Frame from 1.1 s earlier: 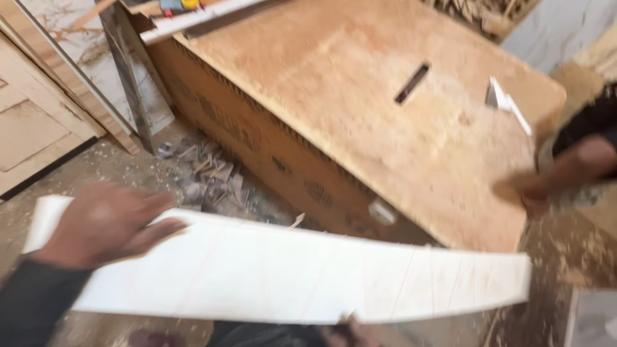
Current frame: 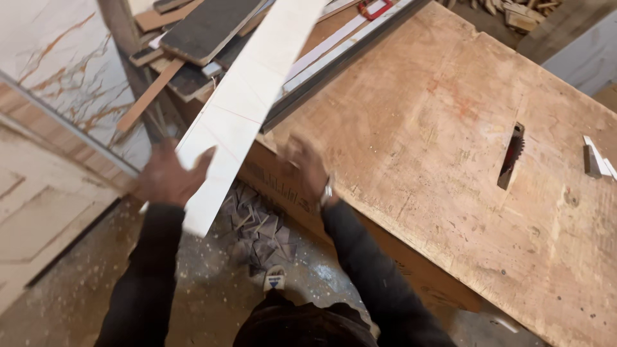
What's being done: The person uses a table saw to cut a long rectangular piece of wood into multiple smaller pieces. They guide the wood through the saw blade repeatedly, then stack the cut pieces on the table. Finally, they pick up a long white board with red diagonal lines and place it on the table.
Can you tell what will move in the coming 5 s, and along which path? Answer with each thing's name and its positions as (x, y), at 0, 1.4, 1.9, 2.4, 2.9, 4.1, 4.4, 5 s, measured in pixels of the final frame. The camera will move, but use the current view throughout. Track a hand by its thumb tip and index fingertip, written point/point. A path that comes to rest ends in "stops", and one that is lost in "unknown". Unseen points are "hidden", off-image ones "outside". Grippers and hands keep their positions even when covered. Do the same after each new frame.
long white board with red diagonal lines: (246, 96) (263, 80) (259, 73) (274, 73) (334, 144) (521, 274) (522, 271) (499, 246)
long white board with red diagonal lines: (222, 85) hidden hidden (246, 73) (246, 73) hidden hidden hidden
left hand: (206, 151)/(167, 138) (235, 186)/(185, 124) (228, 187)/(190, 135) (231, 169)/(225, 150) (307, 242)/(298, 208) (421, 236)/(442, 200) (424, 230)/(438, 192) (413, 215)/(424, 170)
right hand: (289, 154)/(289, 137) (436, 292)/(436, 284) (394, 279)/(392, 273) (348, 200)/(334, 192) (341, 140)/(345, 127) (447, 265)/(432, 267) (491, 346)/(469, 333) (494, 326)/(475, 316)

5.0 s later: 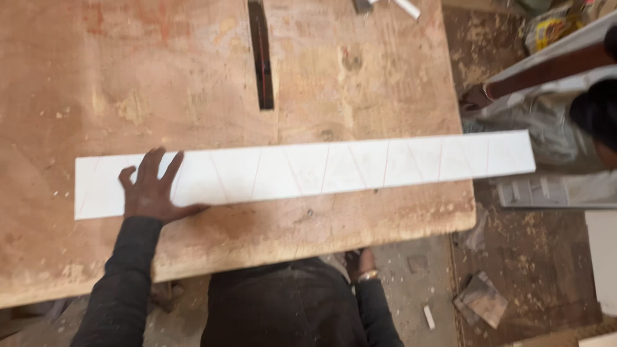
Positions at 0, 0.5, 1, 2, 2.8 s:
long white board with red diagonal lines: (316, 169) (310, 145) (321, 136) (319, 130) (322, 109)
left hand: (210, 207)/(183, 149) (212, 199)/(178, 146) (242, 186)/(205, 134) (237, 178)/(204, 132) (245, 160)/(212, 113)
right hand: (363, 229)/(348, 226) (357, 226)/(345, 226) (365, 228)/(351, 229) (337, 163)/(344, 106) (346, 141)/(351, 86)

